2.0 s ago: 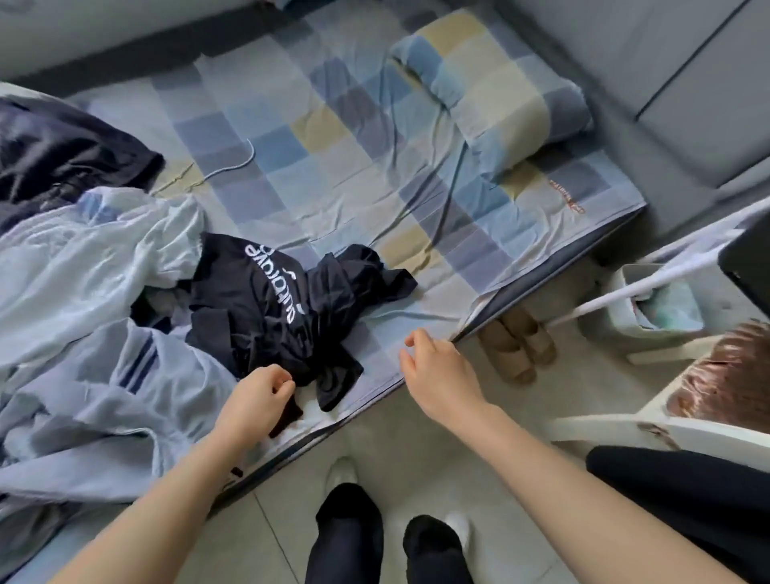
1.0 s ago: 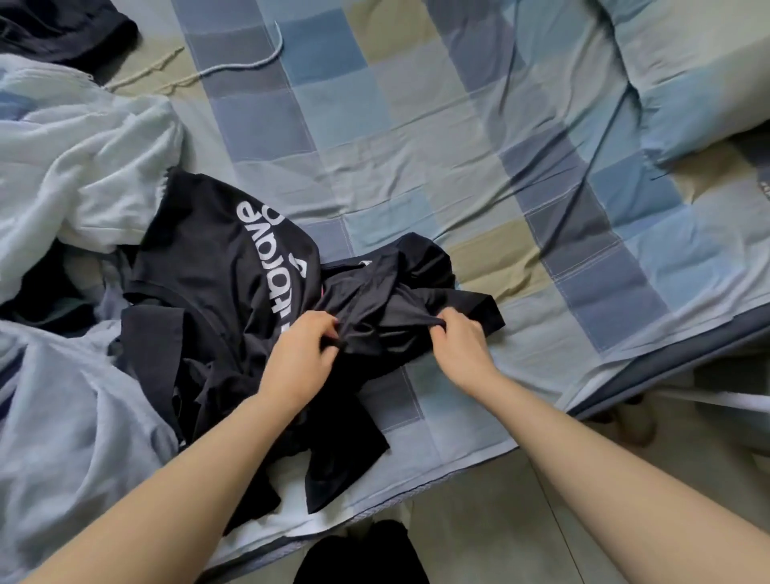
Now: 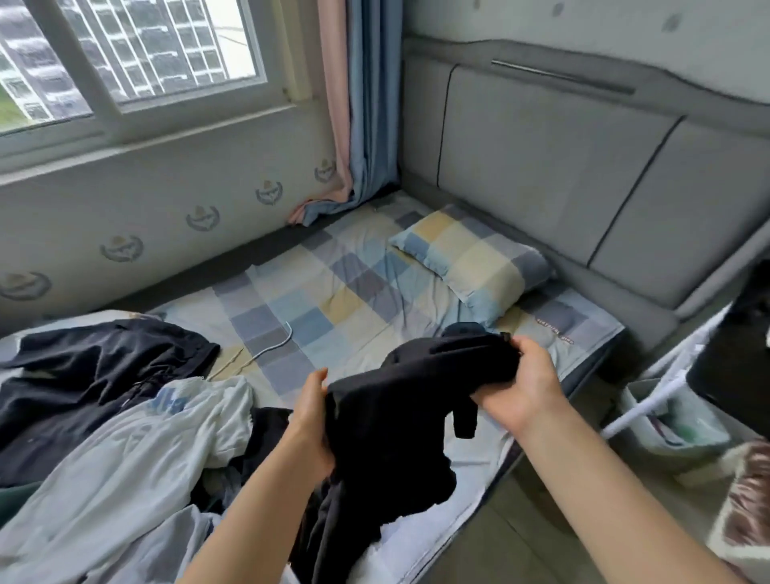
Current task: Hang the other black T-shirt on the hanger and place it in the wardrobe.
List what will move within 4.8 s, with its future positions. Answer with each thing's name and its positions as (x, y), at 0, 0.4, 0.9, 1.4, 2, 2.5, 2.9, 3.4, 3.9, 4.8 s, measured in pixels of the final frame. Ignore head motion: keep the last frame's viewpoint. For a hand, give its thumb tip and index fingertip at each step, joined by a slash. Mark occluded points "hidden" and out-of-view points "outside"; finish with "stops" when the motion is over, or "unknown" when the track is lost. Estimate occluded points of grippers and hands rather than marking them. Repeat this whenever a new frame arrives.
black short-sleeve T-shirt: (391, 427) (519, 397) (641, 447) outside outside hidden hidden hidden hidden hidden
left hand: (340, 371)/(362, 391) (455, 413)/(450, 435) (750, 318)/outside outside outside unknown
right hand: (498, 338)/(473, 330) (730, 334)/(712, 342) outside outside unknown

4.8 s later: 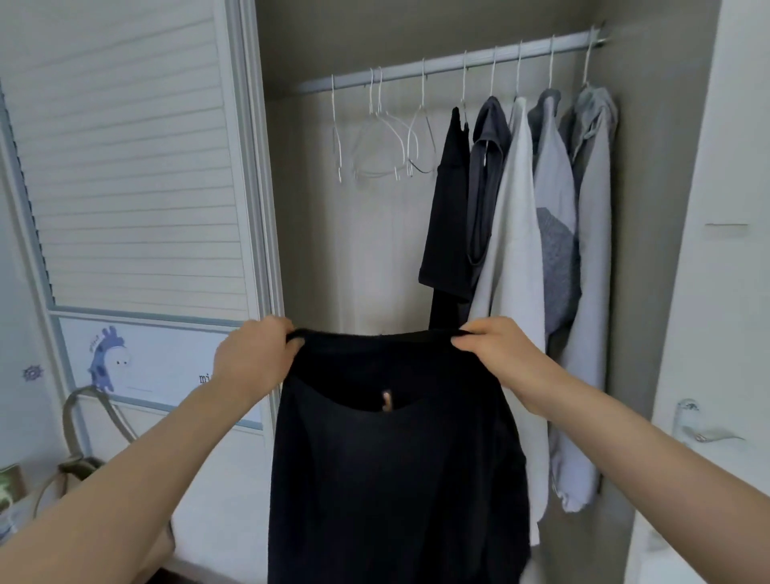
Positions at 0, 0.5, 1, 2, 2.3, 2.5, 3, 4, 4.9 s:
black short-sleeve T-shirt: (397, 470) (376, 438) (331, 345) (349, 304) (340, 355) (331, 412) (314, 504) (364, 472) (344, 467)
white wire hanger: (421, 138) (421, 138) (421, 138) (419, 123) (429, 173) (423, 226) (406, 318) (388, 298) (396, 281)
left hand: (297, 335)/(285, 353) (309, 309)/(318, 315) (345, 237)/(344, 245) (355, 218)/(350, 232) (350, 247)/(341, 263) (335, 283)/(329, 300) (296, 348)/(291, 367) (354, 278)/(365, 297) (350, 275)/(368, 244)
right hand: (453, 339)/(453, 358) (466, 330)/(477, 340) (385, 170)/(385, 178) (420, 105)/(426, 107) (425, 154)/(425, 154) (441, 218)/(430, 222) (529, 351)/(490, 359) (540, 349)/(482, 353) (418, 481)/(417, 446)

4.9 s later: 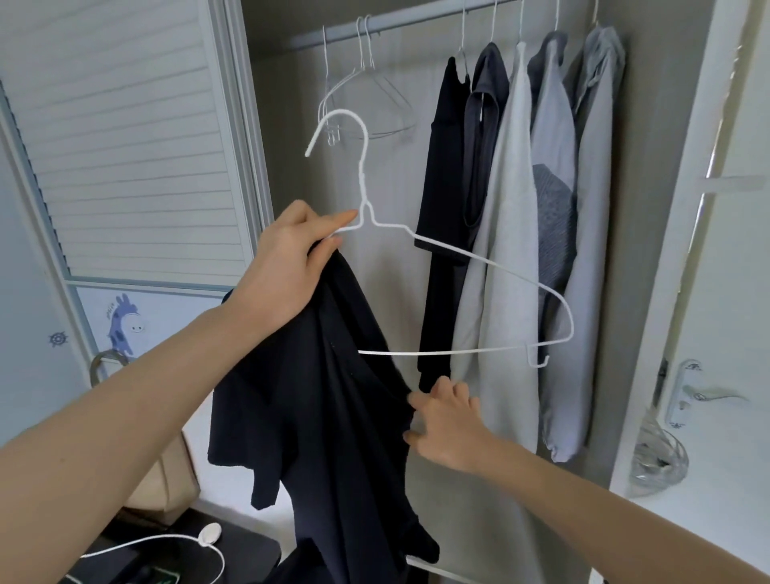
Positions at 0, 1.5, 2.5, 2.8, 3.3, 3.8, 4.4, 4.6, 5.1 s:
black short-sleeve T-shirt: (331, 415) (398, 425) (327, 276) (342, 265) (395, 205) (400, 211) (392, 229) (376, 239) (350, 240)
white wire hanger: (375, 241) (371, 249) (300, 38) (347, 46) (389, 36) (398, 61) (397, 79) (397, 79) hidden
left hand: (330, 236)/(348, 205) (293, 274)/(295, 285) (393, 303)/(353, 212) (350, 263)/(353, 262) (391, 205)/(392, 205) (397, 207)/(401, 205) (382, 245)/(379, 248) (364, 266)/(359, 275) (219, 413)/(227, 405)
right hand: (405, 430)/(406, 400) (493, 298)/(491, 321) (343, 73)/(349, 100) (372, 74)/(376, 87) (389, 58)/(389, 56) (407, 81)/(403, 81) (392, 165)/(387, 141) (382, 202)/(380, 178) (261, 366)/(259, 340)

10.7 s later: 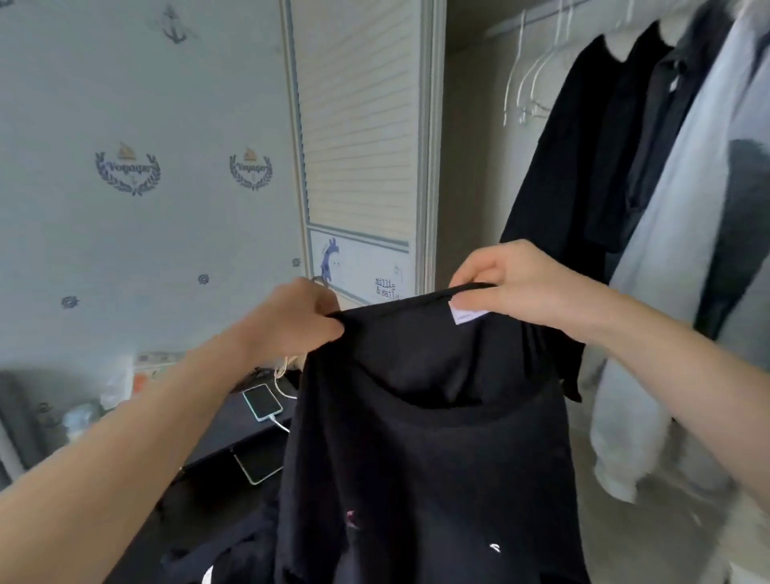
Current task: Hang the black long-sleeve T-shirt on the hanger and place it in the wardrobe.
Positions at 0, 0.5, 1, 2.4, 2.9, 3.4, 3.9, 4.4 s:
black long-sleeve T-shirt with white lettering: (433, 464) (426, 421) (408, 333) (453, 200) (460, 207) (452, 217) (428, 270) (428, 321)
white wire hanger: (558, 70) (558, 70) (558, 70) (558, 70) (550, 72) (562, 37) (526, 94) (514, 180)
left hand: (329, 331)/(331, 338) (345, 301)/(332, 305) (359, 220)/(369, 216) (475, 129)/(471, 139) (476, 142)/(474, 153) (468, 148)/(467, 162) (449, 181)/(446, 196) (443, 229)/(442, 234)
right hand: (450, 303)/(448, 297) (507, 300)/(529, 321) (490, 194)/(486, 194) (540, 70)/(554, 62) (529, 69)/(536, 69) (543, 38)/(545, 44) (509, 95)/(507, 102) (581, 207)/(555, 216)

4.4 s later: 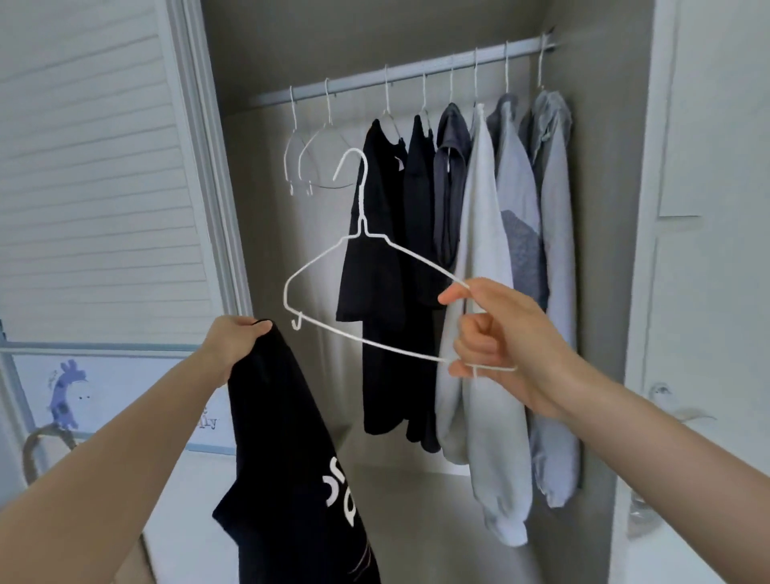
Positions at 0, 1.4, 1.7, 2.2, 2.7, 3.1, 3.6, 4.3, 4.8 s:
black long-sleeve T-shirt with white lettering: (295, 470) (371, 435) (372, 439) (324, 449) (358, 460) (395, 450) (387, 459) (360, 405) (293, 384)
white wire hanger: (367, 263) (380, 244) (379, 225) (311, 252) (337, 285) (354, 256) (349, 255) (321, 213) (327, 146)
left hand: (271, 323)/(270, 330) (352, 225)/(361, 228) (358, 211)/(372, 204) (288, 237)/(302, 234) (320, 280)/(329, 270) (276, 284)/(260, 314) (280, 280)/(258, 314) (309, 327)/(293, 273) (290, 313)/(284, 271)
right hand: (464, 292)/(440, 305) (547, 266)/(493, 284) (437, 370)/(410, 351) (443, 433)/(435, 420) (430, 299)/(422, 312) (450, 273)/(443, 244) (450, 272)/(461, 301) (373, 239)/(374, 245) unknown

